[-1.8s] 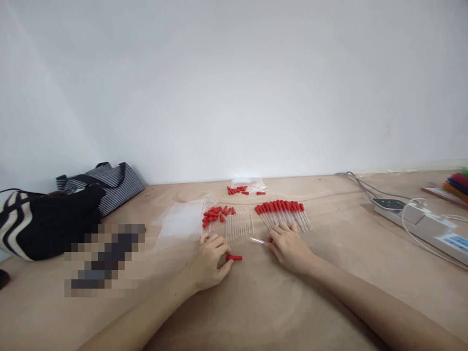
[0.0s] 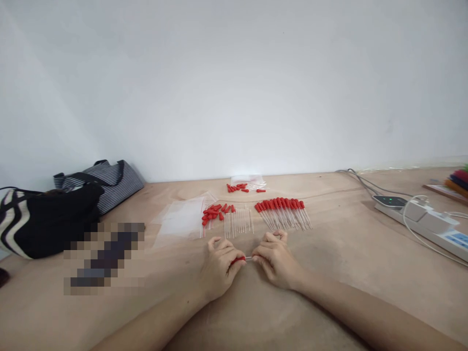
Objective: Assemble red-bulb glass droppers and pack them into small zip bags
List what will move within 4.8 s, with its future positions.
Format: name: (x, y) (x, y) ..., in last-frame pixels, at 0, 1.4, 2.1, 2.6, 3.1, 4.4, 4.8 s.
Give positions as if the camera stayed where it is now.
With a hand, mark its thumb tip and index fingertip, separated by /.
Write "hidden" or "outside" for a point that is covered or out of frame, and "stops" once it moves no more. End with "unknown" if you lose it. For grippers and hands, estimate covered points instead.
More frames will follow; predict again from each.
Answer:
red rubber bulb: (238, 259) (234, 260) (301, 211) hidden hidden hidden hidden
clear glass dropper tube: (252, 257) (250, 259) (309, 217) hidden hidden hidden hidden
left hand: (244, 259)/(245, 264) (242, 259)/(242, 263) (226, 247)/(228, 232) (221, 218)/(216, 223) (222, 213)/(219, 221) (239, 251)/(241, 252) (243, 255)/(244, 262)
right hand: (255, 256)/(254, 262) (254, 259)/(255, 266) (296, 213)/(298, 216) (270, 217)/(272, 221) (251, 214)/(255, 219) (258, 256)/(254, 256) (259, 255)/(253, 257)

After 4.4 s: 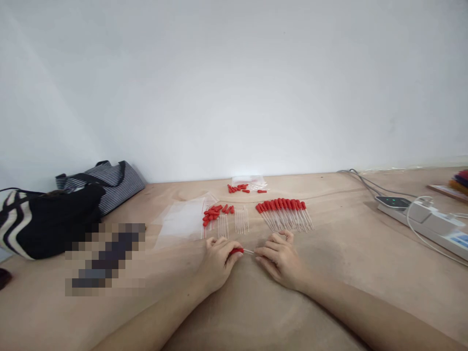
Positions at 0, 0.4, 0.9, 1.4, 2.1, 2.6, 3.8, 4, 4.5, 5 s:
red rubber bulb: (237, 251) (240, 256) (240, 260) (237, 257) (262, 209) hidden hidden hidden hidden hidden
clear glass dropper tube: (252, 253) (253, 256) (252, 259) (250, 257) (267, 217) hidden hidden hidden hidden hidden
clear glass dropper tube: hidden hidden hidden hidden hidden hidden (256, 248) (250, 251) (250, 253) (251, 258)
left hand: (240, 252)/(242, 253) (244, 257)/(245, 263) (247, 260)/(246, 264) (242, 257)/(242, 261) (224, 239)/(221, 233) (210, 215)/(214, 212) (238, 251)/(243, 254) (238, 251)/(243, 253) (240, 254)/(243, 259) (244, 258)/(245, 263)
right hand: (259, 257)/(255, 257) (260, 257)/(254, 258) (255, 256)/(257, 266) (259, 258)/(260, 264) (270, 214)/(272, 221) (257, 215)/(259, 218) (265, 253)/(257, 251) (260, 256)/(253, 254) (262, 254)/(250, 253) (258, 256)/(255, 263)

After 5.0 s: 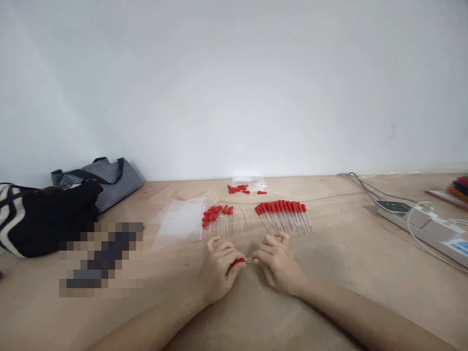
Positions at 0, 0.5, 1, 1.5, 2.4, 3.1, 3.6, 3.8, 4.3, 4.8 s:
red rubber bulb: (238, 261) (237, 258) (253, 212) (254, 209) stops
clear glass dropper tube: (251, 260) (249, 257) (260, 222) stops
clear glass dropper tube: hidden hidden hidden hidden (258, 243) (256, 252) (251, 252) (250, 254) (249, 255) (248, 258)
left hand: (244, 261)/(244, 265) (242, 259)/(243, 262) (223, 239)/(224, 230) (222, 206)/(222, 209) (231, 252)/(232, 258) (239, 252)/(242, 255) (238, 252)/(242, 254) (239, 253)/(242, 257) (242, 256)/(242, 261) (244, 258)/(243, 263)
right hand: (258, 259)/(255, 265) (255, 258)/(251, 260) (264, 226)/(265, 232) (256, 216)/(258, 217) (271, 243)/(272, 246) (264, 248)/(266, 252) (260, 252)/(254, 255) (259, 254)/(253, 257) (256, 253)/(253, 260) (253, 254)/(252, 266)

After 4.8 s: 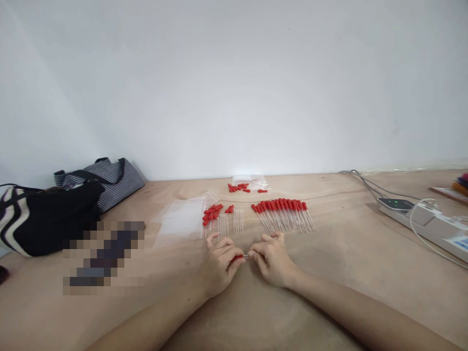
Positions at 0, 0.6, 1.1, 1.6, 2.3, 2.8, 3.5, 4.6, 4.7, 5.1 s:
red rubber bulb: (238, 257) (240, 226) (251, 208) stops
clear glass dropper tube: (248, 256) (252, 236) (257, 216) stops
red rubber bulb: hidden hidden hidden hidden (235, 244) (241, 254) (241, 248) (238, 257) (238, 256) (235, 254)
clear glass dropper tube: hidden hidden hidden hidden (264, 227) (256, 251) (253, 250) (249, 255) stops
left hand: (244, 257)/(243, 261) (233, 243)/(230, 224) (224, 239)/(225, 233) (227, 205)/(223, 208) (232, 241)/(234, 245) (239, 253)/(245, 254) (240, 247)/(243, 250) (243, 255)/(242, 261) stops
right hand: (253, 252)/(252, 264) (259, 241)/(260, 248) (257, 218)/(261, 221) (239, 217)/(246, 219) (269, 228)/(266, 230) (265, 252)/(263, 257) (260, 257)/(253, 255) (256, 254)/(253, 259) (256, 256)/(253, 260) (252, 254)/(250, 255)

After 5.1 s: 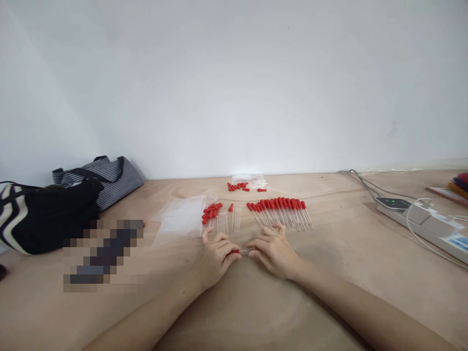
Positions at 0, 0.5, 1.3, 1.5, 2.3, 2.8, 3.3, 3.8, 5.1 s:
red rubber bulb: (235, 252) (237, 235) (248, 207) stops
clear glass dropper tube: (246, 252) (252, 242) (254, 215) (254, 216) (254, 220) stops
red rubber bulb: (231, 208) (231, 208) (231, 208) (232, 214) (235, 244) (239, 250) (238, 248) (240, 249) (239, 261)
clear glass dropper tube: hidden hidden hidden hidden (265, 224) (251, 250) (249, 248) (250, 249) (250, 261)
left hand: (241, 254)/(240, 256) (240, 260)/(236, 228) (225, 216)/(222, 217) (231, 205)/(225, 207) (235, 246)/(239, 243) (238, 253)/(244, 253) (238, 251)/(241, 255) (240, 250)/(241, 257) (245, 262)/(244, 266)
right hand: (251, 252)/(249, 253) (257, 243)/(260, 248) (255, 211)/(259, 214) (241, 214)/(246, 217) (269, 224)/(267, 229) (262, 254)/(256, 255) (261, 254)/(252, 253) (259, 247)/(256, 250) (259, 258)/(261, 269)

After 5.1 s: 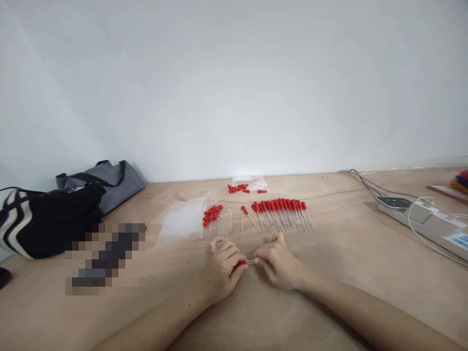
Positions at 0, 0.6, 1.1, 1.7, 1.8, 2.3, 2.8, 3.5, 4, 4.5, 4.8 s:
red rubber bulb: (240, 263) (242, 263) (248, 220) (245, 209) stops
clear glass dropper tube: (251, 262) (251, 263) (257, 230) (250, 218) (250, 218) (251, 220) stops
clear glass dropper tube: (242, 224) (242, 224) (242, 224) hidden hidden hidden (263, 239) (254, 250) (253, 254) (254, 259) (253, 260)
left hand: (246, 263)/(246, 268) (247, 262)/(246, 267) (225, 238)/(223, 226) (220, 206)/(216, 210) (221, 206)/(216, 209) (225, 206)/(222, 211) (243, 260)/(249, 251) (241, 253)/(243, 254) (242, 254)/(244, 259) (245, 261)/(245, 266) (246, 261)/(245, 266)
right hand: (260, 260)/(263, 271) (256, 257)/(256, 273) (260, 230)/(263, 242) (252, 215)/(254, 217) (247, 216)/(250, 218) (243, 216)/(244, 218) (271, 241)/(263, 238) (263, 256)/(255, 255) (265, 256)/(255, 256) (261, 257)/(260, 267) (259, 256)/(258, 270)

